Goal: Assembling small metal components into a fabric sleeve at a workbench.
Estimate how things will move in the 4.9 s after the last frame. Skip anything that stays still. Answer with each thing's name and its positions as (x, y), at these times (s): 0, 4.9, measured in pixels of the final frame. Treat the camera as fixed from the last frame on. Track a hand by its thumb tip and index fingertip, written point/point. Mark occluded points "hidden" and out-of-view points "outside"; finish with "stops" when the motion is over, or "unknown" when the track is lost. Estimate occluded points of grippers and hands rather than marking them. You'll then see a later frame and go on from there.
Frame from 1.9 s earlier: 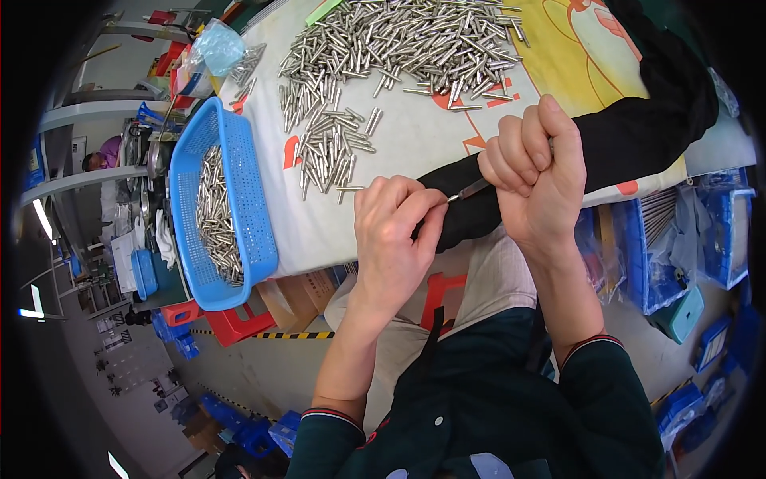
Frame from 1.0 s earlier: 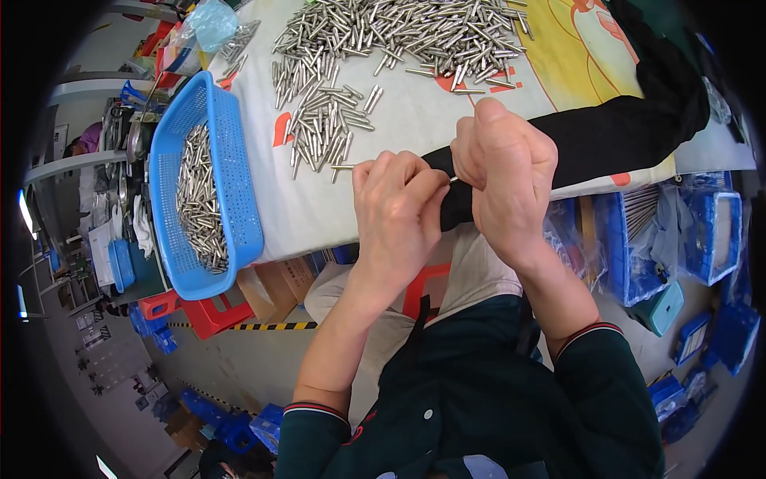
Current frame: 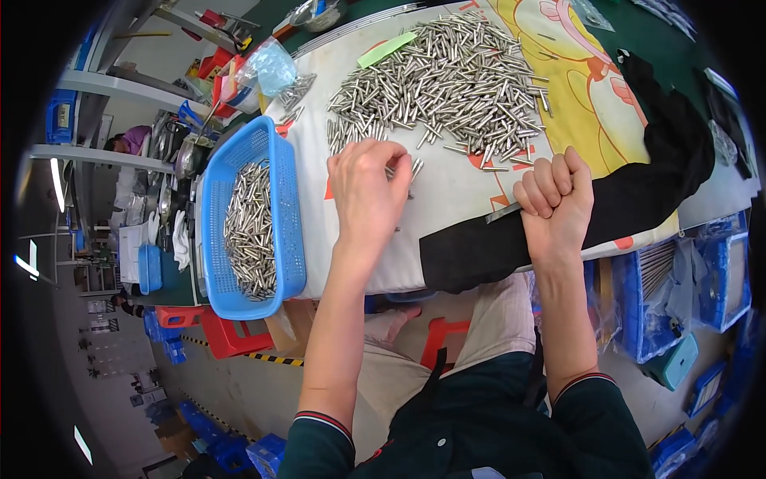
left hand: (399, 161)/(398, 161) (443, 190)/(445, 184)

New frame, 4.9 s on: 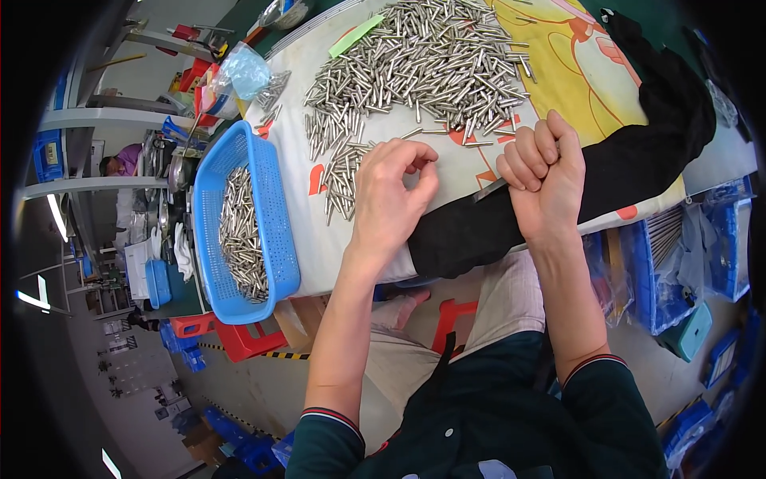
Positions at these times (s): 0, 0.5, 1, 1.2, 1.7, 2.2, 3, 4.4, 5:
flat metal hand tool: (490, 189) (489, 189) (489, 189) (488, 190) (481, 201) (478, 202) (471, 204) stops
small silver metal pin: hidden (425, 177) (424, 175) (440, 194) (459, 210) (458, 210) (446, 203) hidden hidden
small silver metal pin: hidden hidden hidden hidden hidden hidden hidden (422, 133) (385, 149)
left hand: (425, 171)/(426, 164) (410, 182)/(412, 178) (409, 184)/(408, 181) (424, 203)/(423, 197) (442, 217)/(443, 214) (442, 216)/(443, 212) (429, 211)/(430, 207) (405, 140)/(404, 138) (394, 144)/(391, 135)

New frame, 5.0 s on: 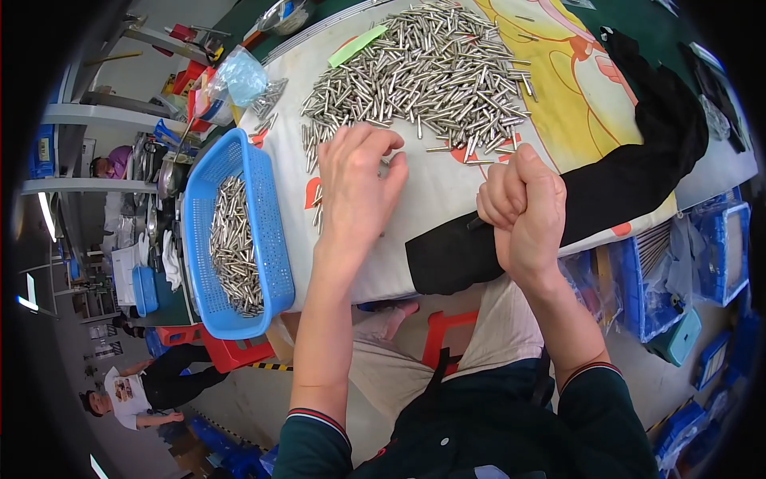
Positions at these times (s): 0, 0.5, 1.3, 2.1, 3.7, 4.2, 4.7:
flat metal hand tool: (475, 223) (477, 224) hidden hidden (490, 212) stops
small silver metal pin: (438, 150) (441, 173) hidden (452, 225) hidden hidden hidden
left hand: (395, 160)/(392, 151) (425, 181)/(423, 177) unknown

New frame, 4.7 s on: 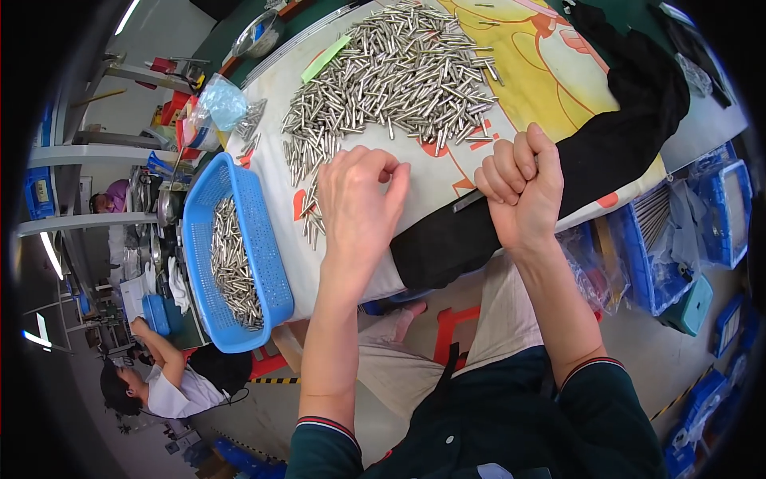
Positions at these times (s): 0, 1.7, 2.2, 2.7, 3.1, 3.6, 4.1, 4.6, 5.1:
flat metal hand tool: (468, 200) (466, 200) (466, 201) (465, 202) (463, 209) (459, 219) (453, 220) stops
small silver metal pin: hidden (438, 153) (437, 154) (436, 155) (380, 204) (436, 221) (437, 221) (437, 222) (395, 211)
left hand: (399, 171)/(388, 175) (422, 156)/(420, 152) (420, 159)/(421, 154) (418, 162)/(419, 157) (367, 213)/(365, 211) (416, 230)/(414, 227) unknown

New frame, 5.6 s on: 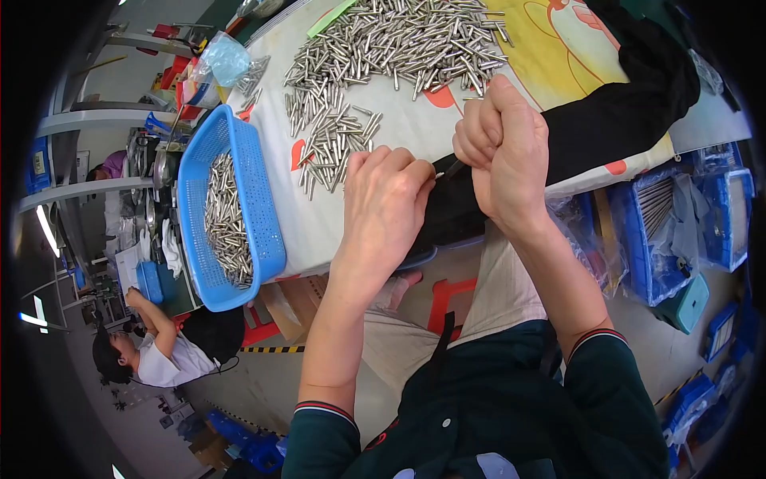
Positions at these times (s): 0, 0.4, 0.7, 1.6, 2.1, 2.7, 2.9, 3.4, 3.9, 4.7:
flat metal hand tool: (454, 169) (452, 167) (450, 166) (451, 160) (505, 142) stops
small silver metal pin: (475, 100) (475, 100) (475, 100) (475, 100) (475, 100) (491, 109) (473, 141) (477, 109) (440, 129) hidden
left hand: (423, 181)/(421, 177) (423, 182)/(422, 177) (425, 182)/(423, 178) (421, 180)/(422, 178) (399, 132)/(395, 127) (480, 115)/(489, 101) (469, 114)/(473, 104) (463, 112)/(464, 105) (420, 137)/(418, 134) (420, 90)/(414, 89)
right hand: (497, 78)/(501, 139) (493, 78)/(498, 138) (490, 76)/(494, 136) (483, 73)/(495, 130) (580, 82)/(580, 126) (571, 79)/(567, 125) stops

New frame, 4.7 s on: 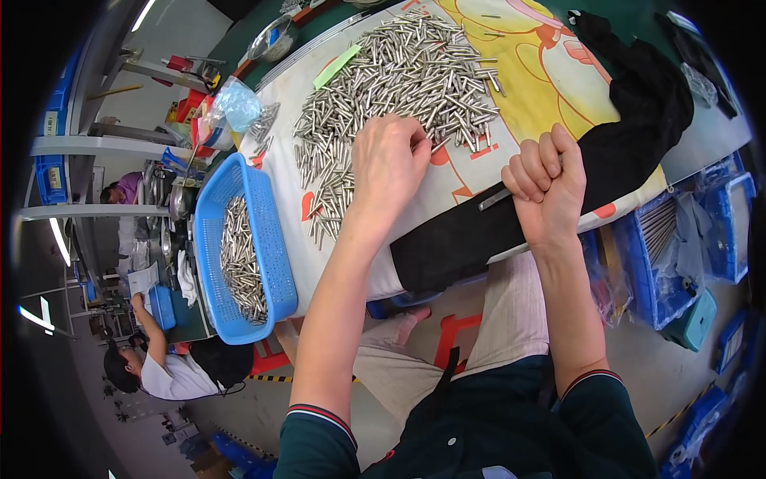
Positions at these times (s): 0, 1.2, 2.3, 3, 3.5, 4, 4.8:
flat metal hand tool: (494, 199) hidden (465, 220) (462, 224) (475, 207) (484, 195) (482, 194)
small silver metal pin: hidden (437, 179) (451, 225) (453, 225) (454, 222) hidden hidden
left hand: (419, 144)/(413, 143) (425, 185)/(424, 180) (433, 230)/(432, 230) (435, 230)/(432, 228) (440, 231)/(435, 229) (410, 224)/(408, 226) (426, 181)/(423, 176)

